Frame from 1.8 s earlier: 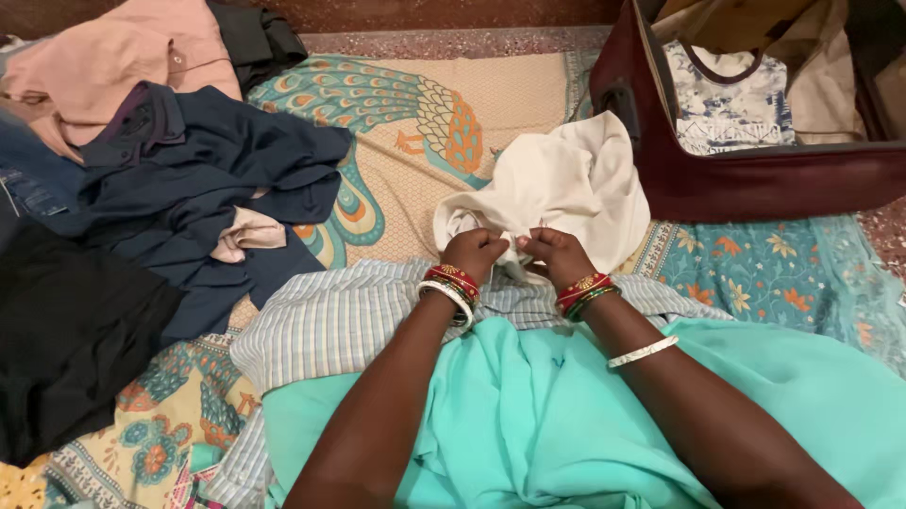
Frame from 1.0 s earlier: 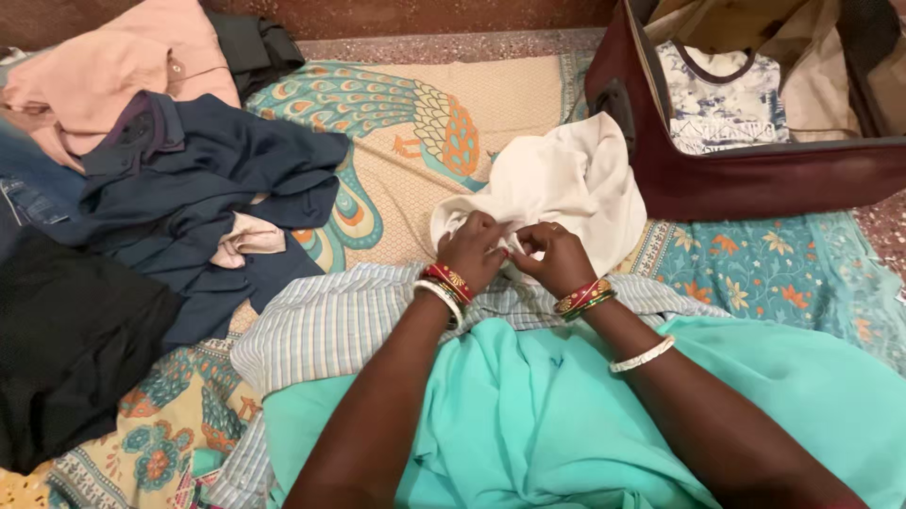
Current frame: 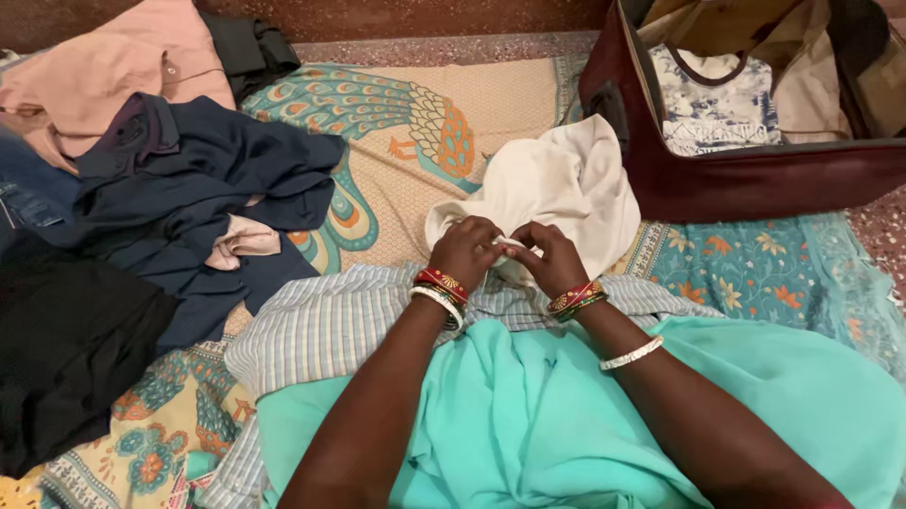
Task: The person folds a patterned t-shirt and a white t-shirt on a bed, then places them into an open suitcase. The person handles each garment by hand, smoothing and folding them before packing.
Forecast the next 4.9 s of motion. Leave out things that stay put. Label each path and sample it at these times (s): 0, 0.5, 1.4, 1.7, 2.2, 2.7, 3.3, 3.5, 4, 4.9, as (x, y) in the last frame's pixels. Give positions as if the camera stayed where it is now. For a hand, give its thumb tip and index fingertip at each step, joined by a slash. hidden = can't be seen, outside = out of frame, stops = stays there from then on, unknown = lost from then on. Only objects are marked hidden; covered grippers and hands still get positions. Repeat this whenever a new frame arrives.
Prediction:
left hand: (500, 247)/(495, 238) (502, 241)/(500, 232) (494, 247)/(488, 252) (488, 245)/(483, 256) (491, 245)/(492, 248) (496, 253)/(487, 245) (494, 250)/(488, 246) stops

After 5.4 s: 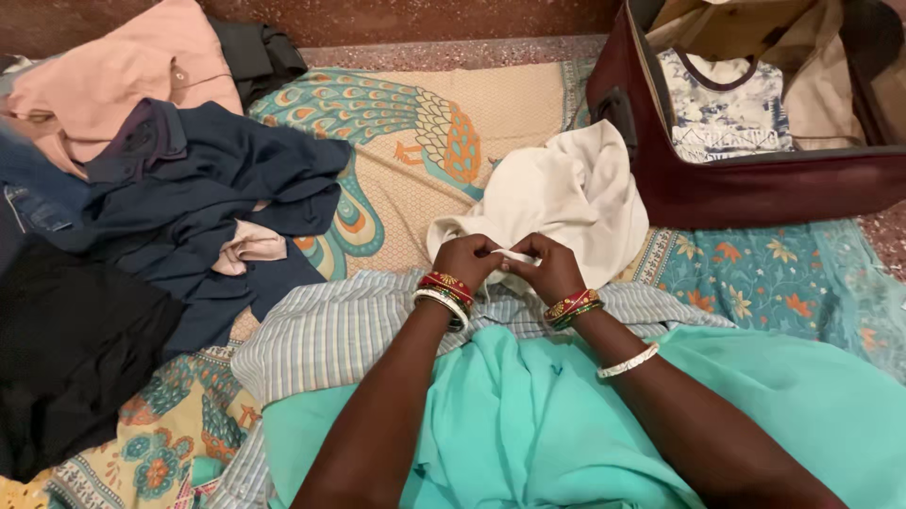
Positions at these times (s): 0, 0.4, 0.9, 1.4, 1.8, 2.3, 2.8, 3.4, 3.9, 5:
left hand: (502, 261)/(496, 257) (498, 259)/(496, 258) (491, 249)/(493, 256) (502, 265)/(483, 255) (495, 252)/(480, 246) (501, 253)/(495, 251) (497, 257)/(489, 262) (497, 257)/(492, 246) (493, 250)/(490, 240) (463, 220)/(445, 217)
right hand: (505, 267)/(515, 256) (503, 265)/(514, 254) (499, 263)/(512, 243) (508, 255)/(514, 247) (521, 240)/(516, 242) (513, 244)/(517, 239) (507, 258)/(510, 243) (506, 257)/(511, 242) (505, 256)/(512, 251) (511, 237)/(514, 235)

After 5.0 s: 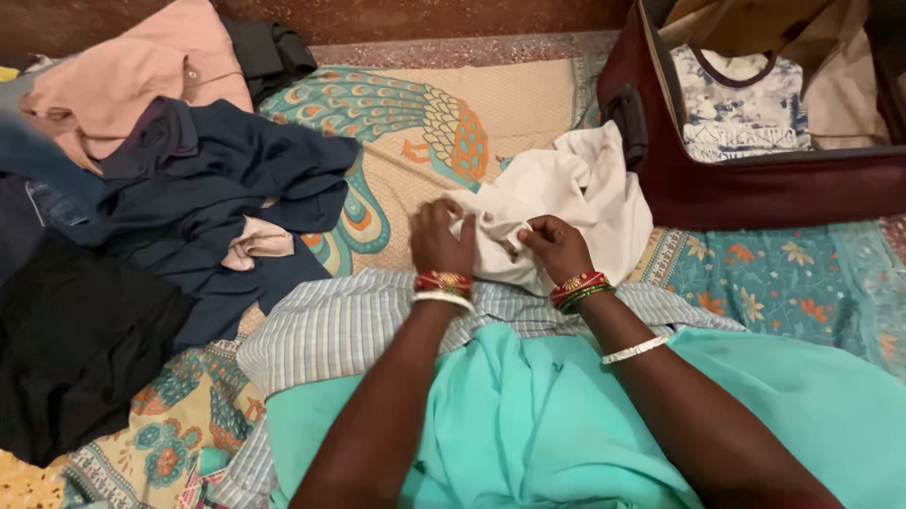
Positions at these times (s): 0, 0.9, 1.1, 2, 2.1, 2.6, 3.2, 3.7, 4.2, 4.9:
left hand: (472, 214)/(454, 211) (478, 237)/(486, 219) (496, 245)/(492, 224) (499, 240)/(467, 217) (499, 240)/(466, 217) (501, 244)/(467, 218) (503, 246)/(508, 217) (506, 248)/(500, 236) (492, 237)/(486, 232) (485, 200)/(487, 178)
right hand: (520, 232)/(523, 230) (522, 222)/(526, 223) (518, 228)/(522, 228) (512, 238)/(519, 236) (513, 238)/(518, 239) (507, 242)/(520, 241) (515, 246)/(523, 236) (512, 248)/(522, 243) (502, 257)/(507, 245) (533, 236)/(532, 218)

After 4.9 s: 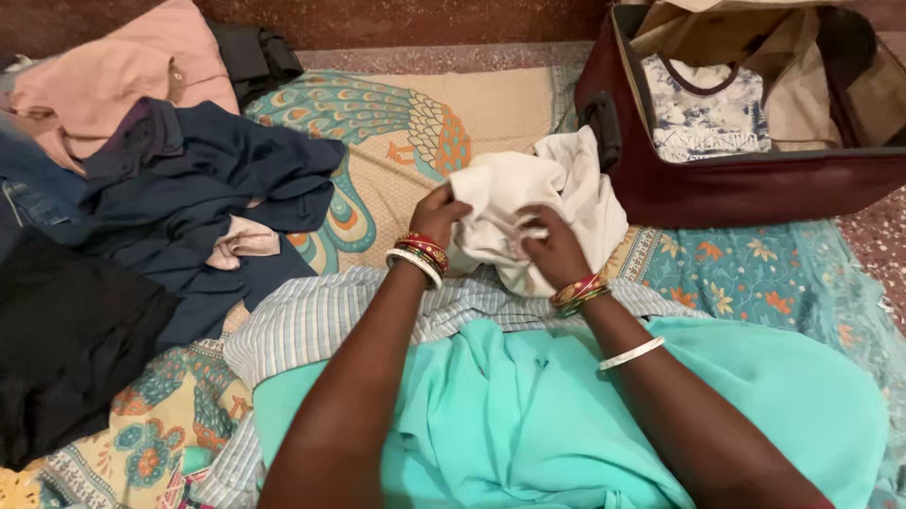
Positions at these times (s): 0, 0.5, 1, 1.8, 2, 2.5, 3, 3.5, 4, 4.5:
white t-shirt with red lettering: (535, 204) (537, 249) (557, 245) (496, 246) (476, 228) (514, 187) (477, 207) (447, 157) (473, 177) (465, 192)
left hand: (468, 204)/(471, 183) (531, 232)/(521, 240) (553, 244)/(551, 176) (462, 149)/(491, 158) (424, 111)/(461, 115) (390, 149)/(378, 122) (413, 169)/(425, 160) (287, 76)/(313, 77) (324, 219)/(319, 219) (341, 196)/(341, 194)
right hand: (515, 237)/(513, 220) (549, 218)/(541, 216) (553, 229)/(569, 192) (522, 230)/(506, 207) (550, 186)/(547, 169) (606, 150)/(615, 130) (515, 251)/(515, 190) (554, 137)/(554, 120) (578, 215)/(568, 200) (566, 256)/(562, 244)

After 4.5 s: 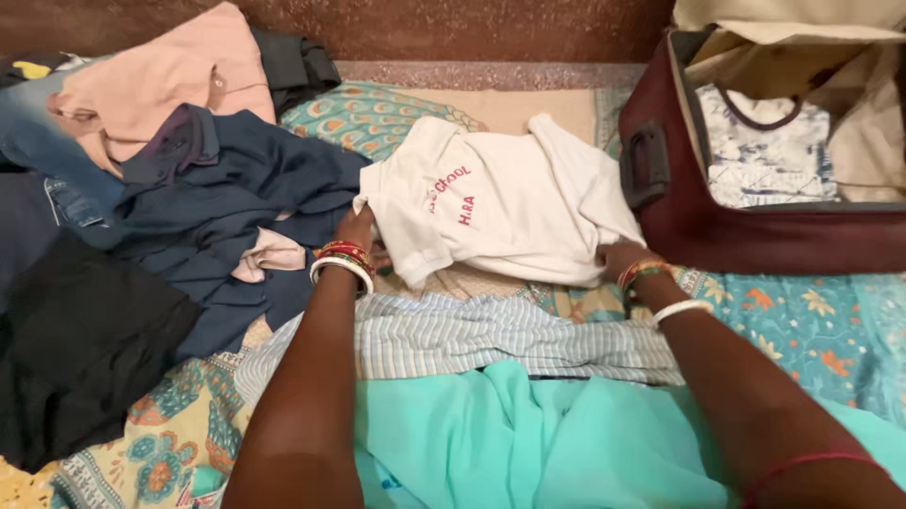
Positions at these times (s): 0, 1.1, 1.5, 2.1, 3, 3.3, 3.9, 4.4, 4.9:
white t-shirt with red lettering: (498, 202) (483, 137) (499, 203) (507, 207) (480, 214) (481, 215) (481, 199) stops
left hand: (370, 203)/(369, 199) (288, 138)/(311, 128) (371, 260)/(371, 262) (398, 242)/(399, 243) (330, 210)/(328, 200) (402, 269)/(394, 250) (424, 250)/(422, 242) (447, 258)/(431, 218) (393, 213)/(386, 223)
right hand: (603, 274)/(599, 260) (662, 146)/(679, 132) (658, 260)/(661, 254) (450, 254)/(442, 240) (392, 296)/(381, 271) (429, 290)/(434, 267) (454, 276)/(471, 261) (455, 230)/(446, 216) (581, 296)/(579, 283)

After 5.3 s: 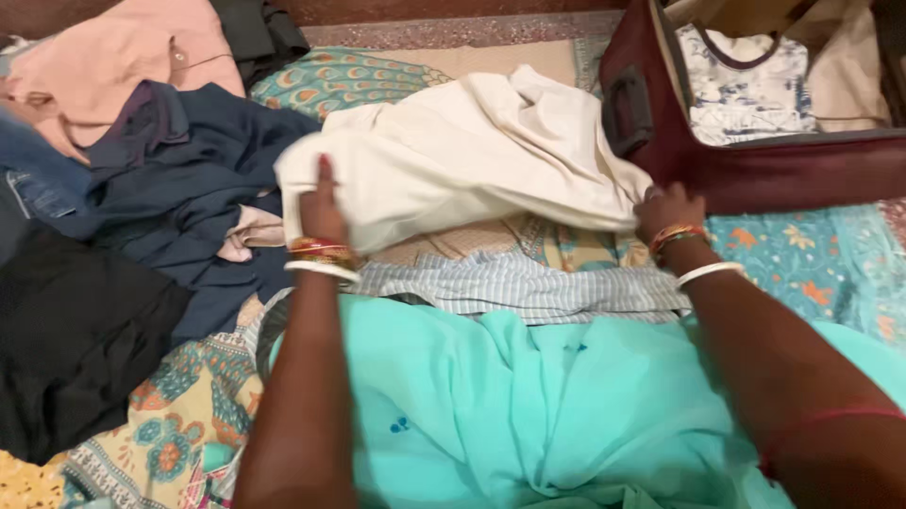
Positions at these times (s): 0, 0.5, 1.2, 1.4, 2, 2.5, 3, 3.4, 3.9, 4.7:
white t-shirt with red lettering: (470, 158) (477, 176) (470, 179) (471, 182) (471, 177) (470, 173) (477, 178) (487, 197) (479, 193) (493, 193)
left hand: (331, 162)/(336, 164) (357, 203)/(325, 216) (396, 235)/(352, 212) (396, 247)/(360, 212) (313, 249)/(312, 232) (327, 266)/(323, 263) (324, 226)/(305, 234) (306, 313)/(307, 298) (366, 211)/(347, 193) (365, 266)/(360, 261)
right hand: (646, 222)/(640, 214) (672, 248)/(664, 231) (637, 278)/(647, 252) (628, 267)/(647, 245) (657, 203)/(657, 194) (636, 217)/(661, 187) (679, 186)/(669, 194) (712, 214)/(723, 211) (501, 231)/(497, 198) (503, 235)/(493, 198)

